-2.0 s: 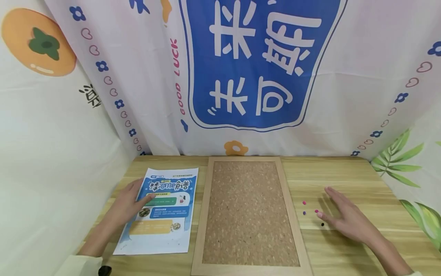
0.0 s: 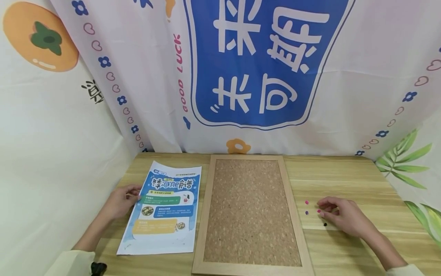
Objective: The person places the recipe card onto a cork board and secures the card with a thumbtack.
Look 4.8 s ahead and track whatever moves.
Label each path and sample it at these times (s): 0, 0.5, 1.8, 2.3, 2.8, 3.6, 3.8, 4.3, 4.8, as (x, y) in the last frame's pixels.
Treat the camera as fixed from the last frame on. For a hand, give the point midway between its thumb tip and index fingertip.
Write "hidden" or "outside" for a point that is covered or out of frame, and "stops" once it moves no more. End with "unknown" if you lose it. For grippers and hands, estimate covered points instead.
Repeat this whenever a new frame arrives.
blue and white recipe card: (165, 207) (165, 205) (171, 188) (195, 190) (213, 194) (236, 202) (240, 203) (249, 205) (250, 205)
left hand: (136, 192) (134, 190) (137, 174) (162, 174) (180, 175) (203, 181) (207, 182) (215, 185) (217, 187)

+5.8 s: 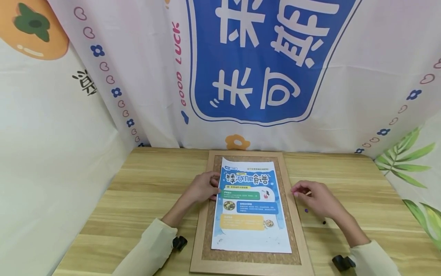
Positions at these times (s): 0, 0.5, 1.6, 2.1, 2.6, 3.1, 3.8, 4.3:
pink thumbtack: (295, 194) (278, 185) (263, 176) (257, 172) (252, 171) (248, 169) (242, 166) (239, 165)
right hand: (286, 193) (271, 186) (254, 175) (249, 171) (244, 170) (240, 168) (235, 166) (232, 164)

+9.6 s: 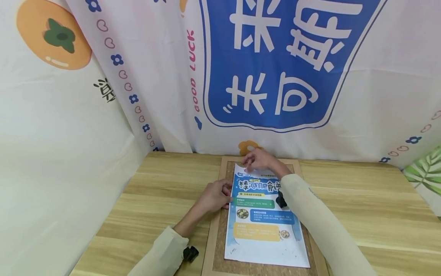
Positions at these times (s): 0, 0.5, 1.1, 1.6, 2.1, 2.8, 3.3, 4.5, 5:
right hand: (238, 167) (237, 168) (238, 167) (238, 166) (238, 166) (237, 165) (238, 165) (264, 171) (287, 182)

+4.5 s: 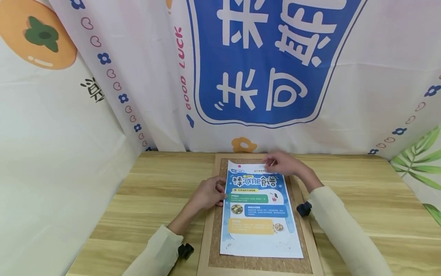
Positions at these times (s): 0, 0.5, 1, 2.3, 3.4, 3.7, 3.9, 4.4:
right hand: (257, 167) (279, 177) (288, 184) (310, 214) (311, 216) (311, 216) (310, 217) (303, 208)

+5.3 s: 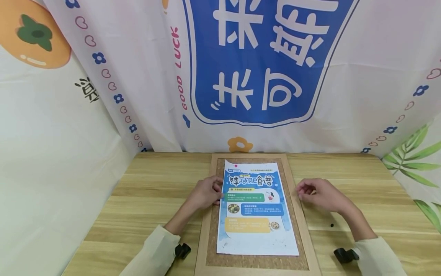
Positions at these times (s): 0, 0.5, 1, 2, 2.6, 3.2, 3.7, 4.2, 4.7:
purple thumbtack: (300, 195) (293, 190) (287, 186) (278, 174) (272, 170) (269, 168) (266, 167) stops
right hand: (291, 194) (284, 187) (280, 185) (271, 175) (265, 170) (261, 168) (259, 167) stops

